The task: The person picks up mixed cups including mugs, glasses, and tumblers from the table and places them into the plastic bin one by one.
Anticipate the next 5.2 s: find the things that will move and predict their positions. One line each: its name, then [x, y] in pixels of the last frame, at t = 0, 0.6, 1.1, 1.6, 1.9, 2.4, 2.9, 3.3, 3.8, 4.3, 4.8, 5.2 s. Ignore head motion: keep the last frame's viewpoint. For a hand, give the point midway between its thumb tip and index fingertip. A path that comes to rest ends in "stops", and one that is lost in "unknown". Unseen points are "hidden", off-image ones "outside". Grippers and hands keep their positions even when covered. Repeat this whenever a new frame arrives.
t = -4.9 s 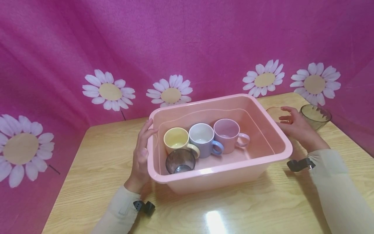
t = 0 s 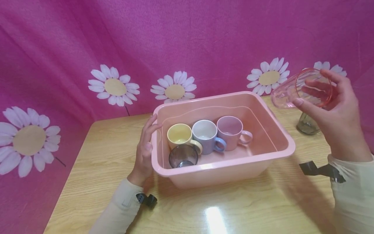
pink translucent tumbler: [302, 89] [292, 96] [279, 103] [267, 110] [262, 113] [259, 115] [255, 118] [253, 119] [249, 118] [239, 118] [228, 120] [221, 123]
right hand: [306, 90] [292, 96] [278, 102] [266, 108] [262, 110] [258, 114] [254, 118] [251, 119] [245, 119] [236, 118] [225, 121] [217, 123]

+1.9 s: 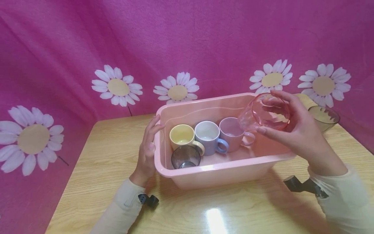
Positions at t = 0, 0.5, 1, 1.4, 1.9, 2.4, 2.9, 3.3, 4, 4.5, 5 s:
pink translucent tumbler: [265, 114] [262, 117] [258, 119] [256, 121] [252, 119] [242, 119] [232, 122] [224, 124] [220, 126] [218, 129] [217, 135]
right hand: [265, 112] [262, 115] [257, 119] [254, 121] [248, 120] [239, 120] [229, 122] [220, 124] [217, 124] [214, 127] [215, 133]

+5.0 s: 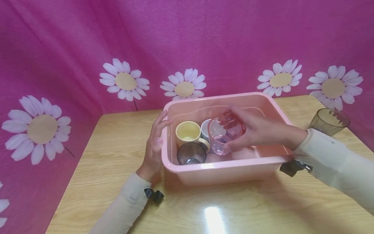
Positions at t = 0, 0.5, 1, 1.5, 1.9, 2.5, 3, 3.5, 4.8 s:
pink translucent tumbler: [225, 133] [225, 136] [225, 137] [224, 139] [225, 140] [226, 141] [226, 143] [228, 145] [229, 145]
right hand: [222, 131] [223, 133] [222, 135] [221, 137] [223, 140] [224, 142] [224, 143] [228, 144] [228, 145]

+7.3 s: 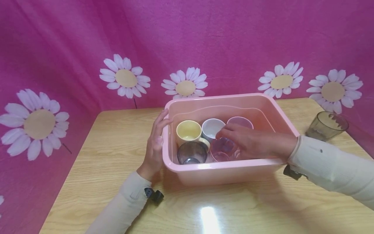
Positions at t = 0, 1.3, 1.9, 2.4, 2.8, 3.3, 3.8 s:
right hand: [223, 148] [223, 149] [220, 151] [219, 150] [218, 148] [217, 144] [216, 143]

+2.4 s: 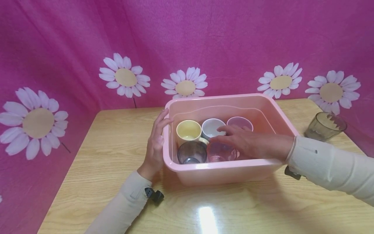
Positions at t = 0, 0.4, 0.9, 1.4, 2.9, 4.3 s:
right hand: [219, 150] [218, 148] [217, 144] [216, 142] [238, 126] [291, 114]

